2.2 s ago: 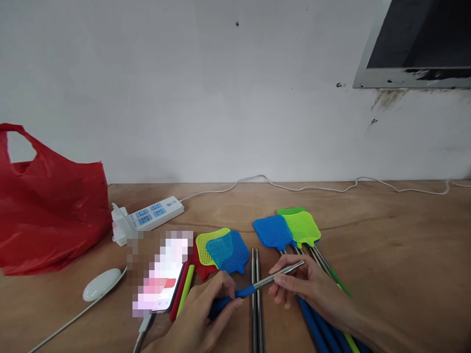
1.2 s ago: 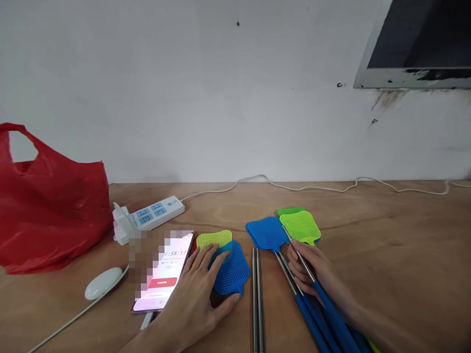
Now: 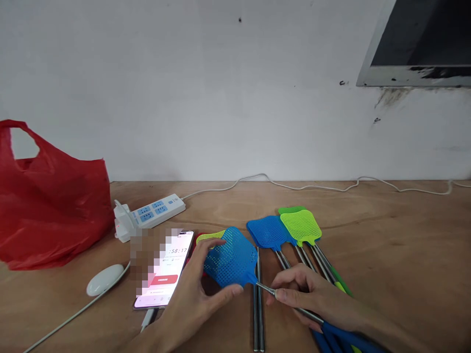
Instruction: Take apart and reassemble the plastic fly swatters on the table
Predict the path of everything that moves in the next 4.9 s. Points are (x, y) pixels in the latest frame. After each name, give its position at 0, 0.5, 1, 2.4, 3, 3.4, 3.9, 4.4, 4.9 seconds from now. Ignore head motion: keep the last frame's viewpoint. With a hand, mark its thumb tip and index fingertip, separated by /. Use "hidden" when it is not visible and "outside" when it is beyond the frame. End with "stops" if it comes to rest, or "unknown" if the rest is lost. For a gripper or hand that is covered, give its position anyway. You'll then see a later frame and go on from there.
blue fly swatter head: (232, 259) (232, 266) (234, 265) (314, 250) (327, 240) (331, 230) (341, 222) (327, 239) (319, 203)
metal rod with blue grip: (323, 323) (323, 329) (323, 331) (251, 301) (250, 300) (252, 294) (257, 283) (258, 288) (302, 279)
left hand: (235, 277)/(226, 243) (224, 260)/(221, 234) (226, 261)/(223, 233) (260, 298)/(247, 327) (259, 292)/(245, 327) (258, 289)/(246, 322) (253, 289)/(237, 316) (253, 298)/(241, 320) (247, 286)/(244, 304)
right hand: (272, 291)/(269, 311) (272, 293)/(264, 315) (271, 290)/(265, 311) (279, 275)/(278, 273) (293, 259)/(293, 258) (304, 243)/(303, 252) (312, 231)/(308, 241) (301, 247)/(289, 256) (305, 234)/(299, 248)

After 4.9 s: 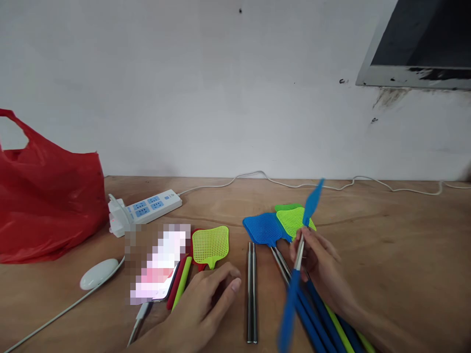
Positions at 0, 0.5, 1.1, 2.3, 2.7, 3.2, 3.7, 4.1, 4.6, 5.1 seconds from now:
blue fly swatter head: (313, 200) (275, 219) stops
metal rod with blue grip: (295, 275) (304, 274) (313, 300) hidden hidden hidden hidden hidden hidden hidden
lime green handle grip: (182, 282) (182, 282) hidden (199, 314) (227, 291) (229, 288) (229, 280) (230, 275) (226, 273) (233, 280)
telescopic metal rod: (255, 293) (255, 293) (255, 293) (276, 290) (280, 289) (281, 257) (277, 247) (280, 248) (282, 249) (273, 266)
left hand: (241, 281)/(238, 298) (234, 283)/(224, 304) (207, 265)/(202, 278) (196, 278)/(205, 280) (225, 296)/(222, 305) (231, 293)/(224, 293) (234, 284)/(221, 288) (234, 278)/(222, 288) (231, 273)/(223, 285) (242, 281)/(232, 288)
right hand: (299, 230)/(293, 244) (283, 240)/(286, 235) (280, 257)/(272, 253) (272, 286)/(275, 289) (278, 279)/(273, 279) (283, 242)/(279, 238) (285, 239)/(281, 241) (286, 240)/(284, 242) (287, 241)/(289, 249) (278, 256)/(273, 258)

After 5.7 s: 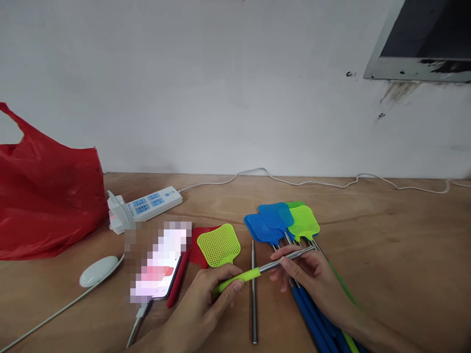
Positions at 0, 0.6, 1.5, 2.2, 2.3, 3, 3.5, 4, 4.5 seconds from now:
lime green fly swatter head: (219, 244) (223, 244) (229, 245) (229, 242) (230, 243) (225, 248) (226, 248) (227, 250) (230, 259)
lime green handle grip: (237, 280) (327, 314) (338, 320) (346, 328) (347, 328) (349, 326) (352, 327) (351, 328) (340, 339)
telescopic metal rod: (276, 263) (307, 263) (289, 261) (281, 282) (281, 284) (285, 283) (286, 285) (286, 286) (289, 298)
left hand: (239, 283)/(244, 281) (230, 272)/(229, 246) (231, 266)/(221, 242) (234, 267)/(222, 228) (233, 267)/(223, 228) (217, 243)/(216, 227) (221, 242)/(221, 228) (222, 246)/(224, 232) (231, 257)/(233, 242)
right hand: (282, 255)/(275, 257) (297, 233)/(292, 255) (278, 255)/(265, 254) (275, 287)/(261, 272) (276, 288)/(262, 273) (275, 284)/(261, 279) (278, 290)/(263, 281) (276, 289)/(266, 285) (271, 296)/(264, 299)

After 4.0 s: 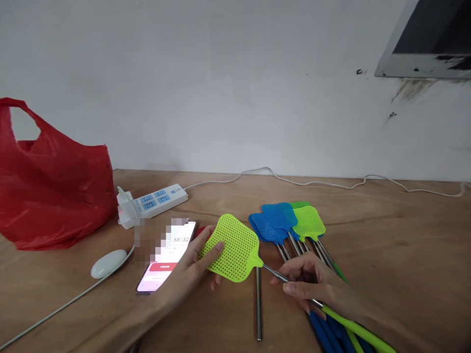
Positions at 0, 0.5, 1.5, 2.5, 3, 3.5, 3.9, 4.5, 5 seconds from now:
lime green fly swatter head: (233, 247) (236, 256) (333, 229) (325, 230) (329, 225) (318, 211) (274, 211) (281, 218) (281, 218)
lime green handle grip: (358, 329) (345, 339) (240, 285) (242, 281) (243, 279) (251, 280) (345, 315) (353, 330) (353, 330)
telescopic metal rod: (291, 284) (294, 297) (277, 259) (268, 264) (274, 257) (275, 253) (310, 263) (300, 245) (300, 245)
red handle grip: (184, 271) (184, 271) (184, 271) (184, 271) (184, 271) (184, 271) (184, 271) (184, 271) (200, 275)
red fly swatter head: (202, 233) (202, 233) (202, 233) (202, 233) (202, 233) (202, 233) (202, 233) (215, 236) (219, 232)
left hand: (229, 243)/(230, 229) (238, 254)/(238, 240) (243, 263)/(245, 286) (250, 283)/(239, 303) (244, 286)/(240, 300) (253, 284)/(251, 296) (230, 269)/(232, 267) (229, 273)/(227, 245) (224, 270)/(232, 250)
right hand: (282, 287)/(271, 283) (276, 294)/(269, 297) (296, 242)/(293, 242) (293, 243)/(291, 244) (302, 231)/(293, 238) (294, 229)/(283, 231) (285, 230)/(293, 245) (273, 269)/(256, 263) (273, 279)/(261, 279)

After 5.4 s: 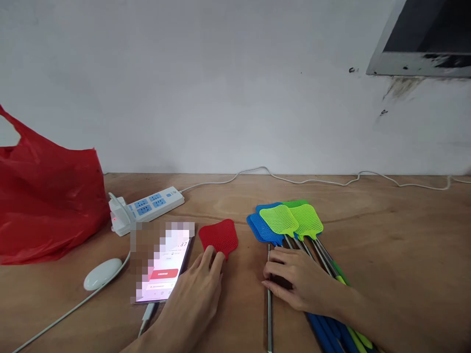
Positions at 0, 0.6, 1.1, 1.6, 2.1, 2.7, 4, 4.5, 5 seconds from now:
telescopic metal rod: (269, 297) (284, 301) (284, 263) (284, 244) (279, 250) (280, 254) (277, 259) (278, 258) (279, 252)
red handle grip: (212, 288) (233, 292) (243, 284) (243, 279) (241, 280) (242, 283) (243, 289) (251, 292) (246, 280)
left hand: (211, 272)/(223, 270) (231, 294)/(244, 289) (239, 285)/(246, 288) (246, 276)/(247, 277) (245, 274)/(237, 301) (247, 277)/(239, 309) (251, 283)/(245, 309) (249, 291)/(246, 316) (246, 271)/(237, 299)
right hand: (266, 281)/(268, 284) (275, 277)/(282, 282) (285, 238)/(284, 244) (292, 232)/(290, 237) (285, 240)/(284, 245) (283, 245)/(280, 250) (285, 243)/(281, 244) (283, 246)/(282, 246) (281, 244)/(278, 247)

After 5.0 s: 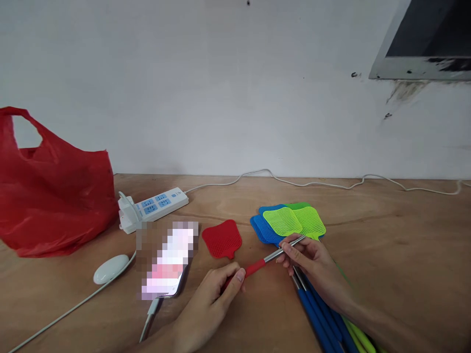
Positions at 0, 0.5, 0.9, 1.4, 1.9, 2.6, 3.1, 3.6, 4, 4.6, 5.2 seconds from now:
telescopic metal rod: (280, 251) (279, 257) (299, 250) (302, 249) (290, 238) (278, 235) (274, 235) (270, 245) (268, 247) (270, 255) (270, 256)
red handle grip: (247, 271) (252, 280) (313, 309) (328, 311) (310, 288) (300, 266) (301, 261) (302, 257) (300, 259) (297, 266) hidden
red fly swatter head: (222, 239) (222, 239) (223, 238) (244, 269) (242, 266) (237, 268) (223, 243) (218, 240) (218, 239) (221, 243) (222, 244)
left hand: (248, 269)/(239, 297) (250, 281)/(245, 310) (240, 274)/(237, 247) (242, 281)/(239, 250) (245, 285)/(239, 250) (243, 290)/(233, 247) (219, 233)/(215, 223) (212, 231)/(208, 222) (213, 231)/(207, 221) (215, 235)/(212, 226) (214, 238)/(211, 224)
right hand: (283, 244)/(280, 247) (283, 248)/(273, 256) (295, 232)/(288, 246) (294, 230)/(289, 250) (290, 236)/(275, 241) (285, 243)/(296, 271) (286, 243)/(303, 266) (282, 250)/(289, 263) (281, 251)/(287, 262) (280, 258)/(290, 272) (283, 261)/(284, 268)

